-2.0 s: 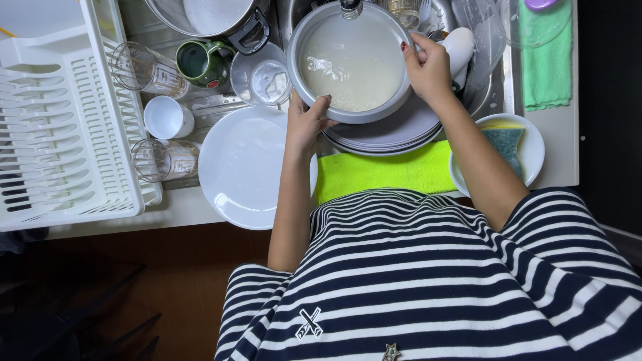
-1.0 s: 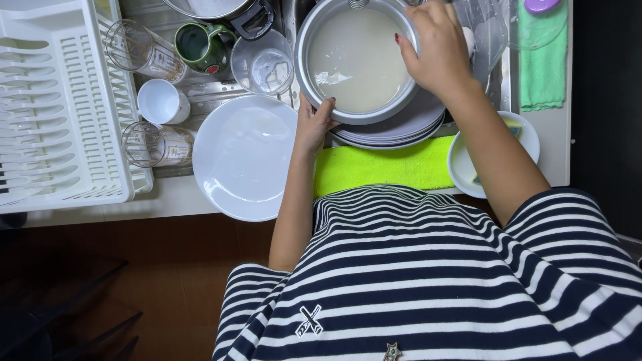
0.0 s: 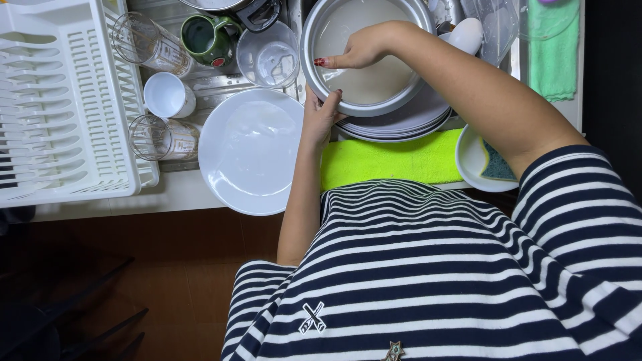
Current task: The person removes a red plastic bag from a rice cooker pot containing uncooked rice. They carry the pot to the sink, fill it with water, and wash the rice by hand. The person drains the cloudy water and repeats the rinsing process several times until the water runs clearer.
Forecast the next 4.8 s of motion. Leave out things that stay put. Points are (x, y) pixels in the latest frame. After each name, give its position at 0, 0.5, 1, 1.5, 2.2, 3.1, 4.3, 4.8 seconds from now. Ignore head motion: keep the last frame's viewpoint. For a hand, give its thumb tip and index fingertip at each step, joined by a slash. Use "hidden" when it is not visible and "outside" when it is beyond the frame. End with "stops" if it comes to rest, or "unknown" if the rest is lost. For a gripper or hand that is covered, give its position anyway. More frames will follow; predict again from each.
right hand: (324, 67)/(354, 60) (363, 72)/(351, 25) (353, 98)/(334, 81) (369, 82)/(378, 45) (350, 95)/(329, 76) (351, 89)/(333, 51) (324, 51)/(356, 49) (322, 62)/(345, 51)

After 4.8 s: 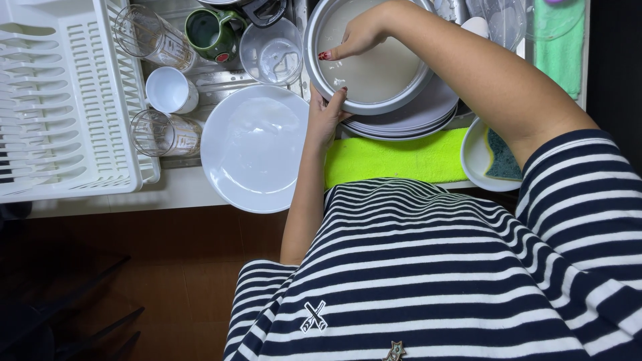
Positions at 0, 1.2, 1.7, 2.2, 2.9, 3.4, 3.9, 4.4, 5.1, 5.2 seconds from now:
silver rice cooker pot with rice: (371, 49) (371, 52) (370, 50) (373, 51) (373, 54) (388, 91) (380, 162) (338, 262) (196, 354) outside
left hand: (344, 90)/(331, 72) (343, 91)/(328, 73) (344, 89)/(329, 70) (347, 87)/(331, 67) (341, 90)/(327, 68) (347, 130)/(336, 105) (347, 210)/(329, 179) (325, 301)/(296, 283) outside outside
right hand: (326, 62)/(348, 51) (367, 91)/(343, 50) unknown

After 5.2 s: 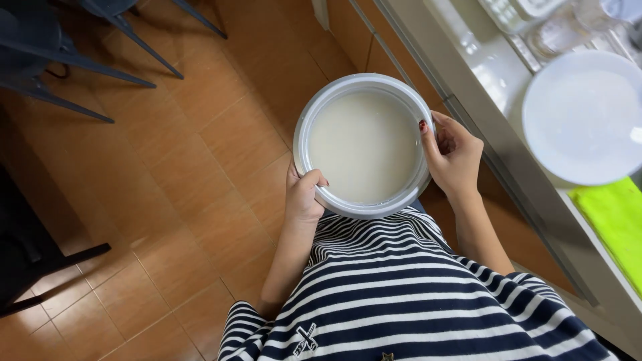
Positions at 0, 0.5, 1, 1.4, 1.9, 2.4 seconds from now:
silver rice cooker pot with rice: (364, 146) (289, 30) outside outside outside outside
left hand: (322, 177)/(316, 154) (253, 71)/(245, 55) outside outside outside outside
right hand: (424, 127)/(427, 113) outside outside outside outside outside

